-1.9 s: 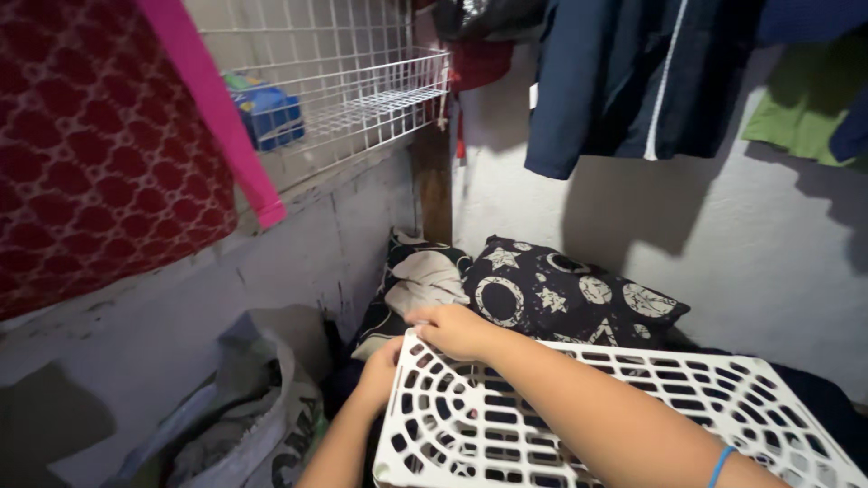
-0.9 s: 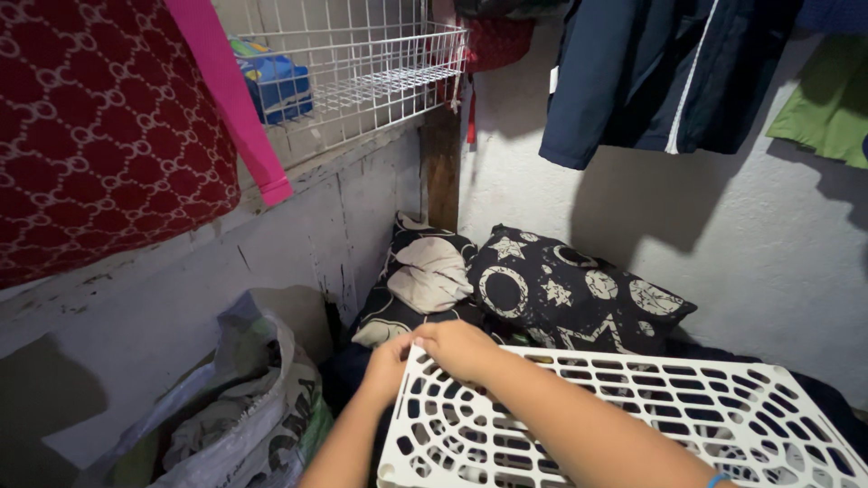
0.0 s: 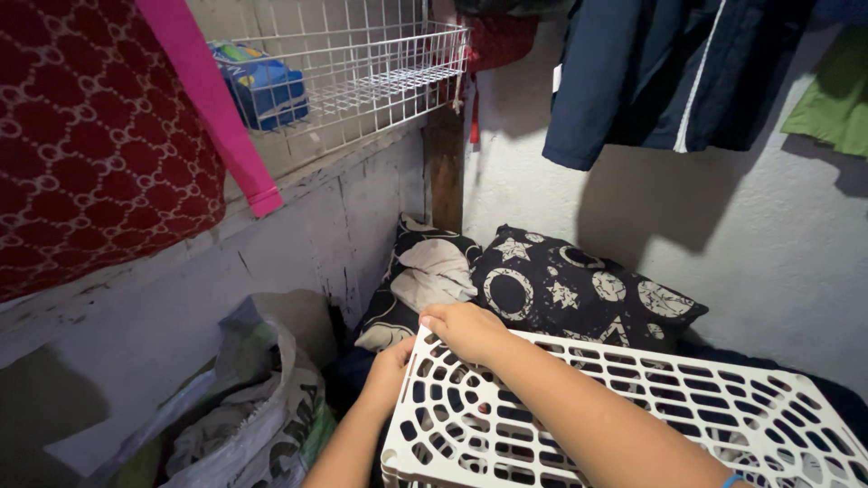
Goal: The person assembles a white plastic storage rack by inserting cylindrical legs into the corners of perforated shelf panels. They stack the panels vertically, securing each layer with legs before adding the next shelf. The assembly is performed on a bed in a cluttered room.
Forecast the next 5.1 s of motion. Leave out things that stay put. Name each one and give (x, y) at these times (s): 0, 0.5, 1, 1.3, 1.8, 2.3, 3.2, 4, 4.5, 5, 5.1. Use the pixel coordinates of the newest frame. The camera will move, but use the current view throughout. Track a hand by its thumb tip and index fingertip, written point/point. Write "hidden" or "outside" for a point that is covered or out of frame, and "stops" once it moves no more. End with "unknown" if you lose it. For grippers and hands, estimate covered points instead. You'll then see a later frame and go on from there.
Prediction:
white plastic tiered rack: (610, 420) (613, 422) (614, 424) (616, 424) (616, 425) (618, 431) outside outside outside (562, 479) (556, 471)
left hand: (431, 358)/(437, 343) (434, 357)/(437, 339) (435, 358)/(436, 336) (429, 353)/(434, 339) (431, 354)/(433, 340) (429, 357)/(432, 341) (370, 466)/(401, 452) (398, 458)/(412, 425) (378, 436)/(382, 398) outside/(575, 432) outside/(624, 442)
right hand: (426, 321)/(422, 322) (425, 325)/(422, 326) (424, 327)/(420, 327) (426, 327)/(421, 328) (426, 330)/(422, 330) (393, 302)/(394, 277) (396, 456)/(389, 431) outside/(374, 430) (681, 477)/(703, 430) (806, 485)/(843, 442) outside/(849, 451)

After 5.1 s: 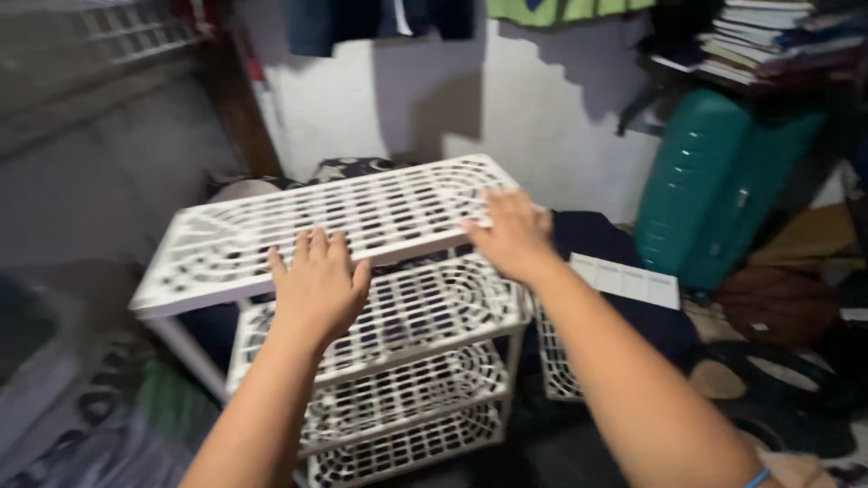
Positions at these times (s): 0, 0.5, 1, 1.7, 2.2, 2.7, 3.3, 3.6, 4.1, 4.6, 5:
white plastic tiered rack: (366, 312) (340, 297) (340, 297) (316, 327) (243, 325) (234, 318) (357, 310) stops
white cylindrical rack leg: hidden (485, 295) (485, 295) (485, 295) (485, 295) (485, 295) (485, 295) (485, 295) (485, 295) (485, 295) (504, 295)
left hand: (370, 264)/(342, 228) (585, 384)/(591, 364) (569, 368)/(565, 358) (431, 255)/(421, 207) (336, 241)/(341, 195) (350, 234)/(342, 186) (488, 318)/(480, 281) (488, 353)/(479, 330) (493, 342)/(486, 324) (504, 335)/(502, 319) (506, 332)/(507, 330)
right hand: (469, 226)/(489, 194) (642, 360)/(637, 355) (629, 373)/(628, 363) (485, 351)/(488, 336) (417, 302)/(424, 270) (480, 316)/(478, 301) (574, 359)/(574, 345) (586, 377)/(591, 365) (528, 357)/(532, 345) (525, 372)/(529, 357) (521, 376)/(526, 360)

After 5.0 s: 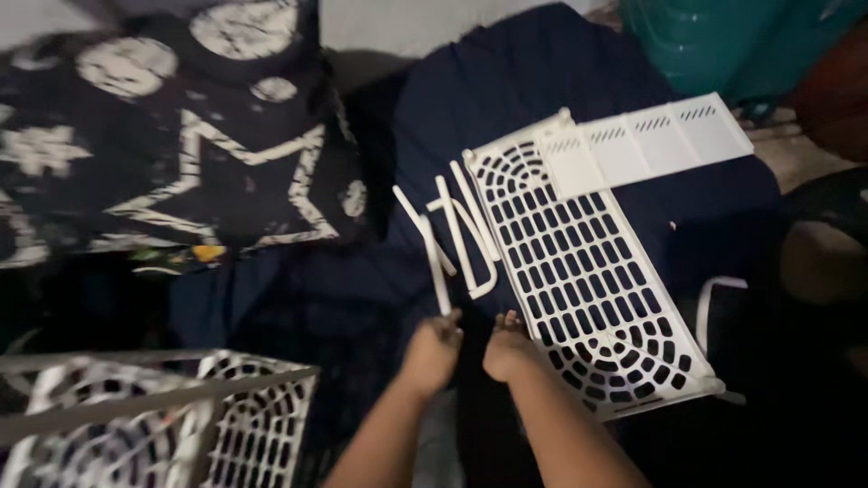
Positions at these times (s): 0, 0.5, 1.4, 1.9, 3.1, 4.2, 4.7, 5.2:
white plastic tiered rack: (142, 423) (142, 423) outside outside outside (11, 477) stops
white cylindrical rack leg: (435, 267) (437, 411) hidden hidden hidden hidden hidden hidden
left hand: (457, 327)/(459, 313) outside unknown
right hand: (499, 347)/(502, 311) (437, 364)/(416, 335) unknown

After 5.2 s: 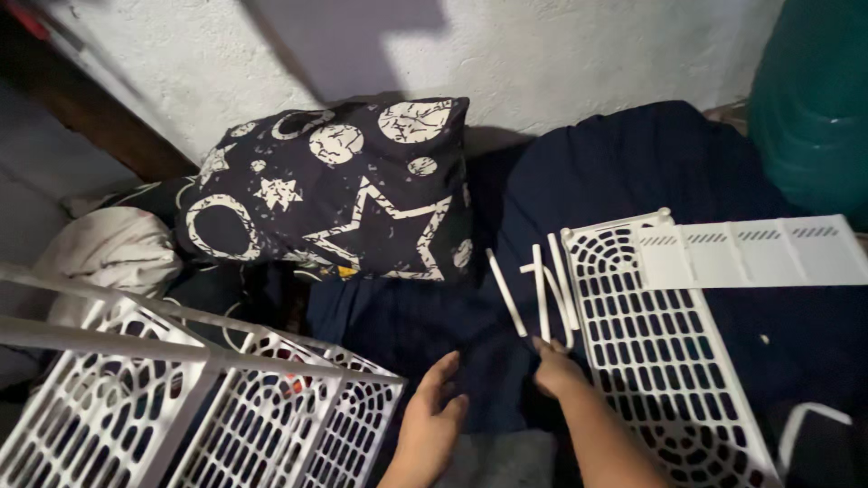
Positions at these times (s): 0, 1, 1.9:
white plastic tiered rack: (183, 407) (183, 407) (185, 347)
white cylindrical rack leg: (541, 293) (412, 387) hidden
left hand: (462, 405)/(453, 359) outside unknown
right hand: (547, 370)/(540, 337) outside unknown

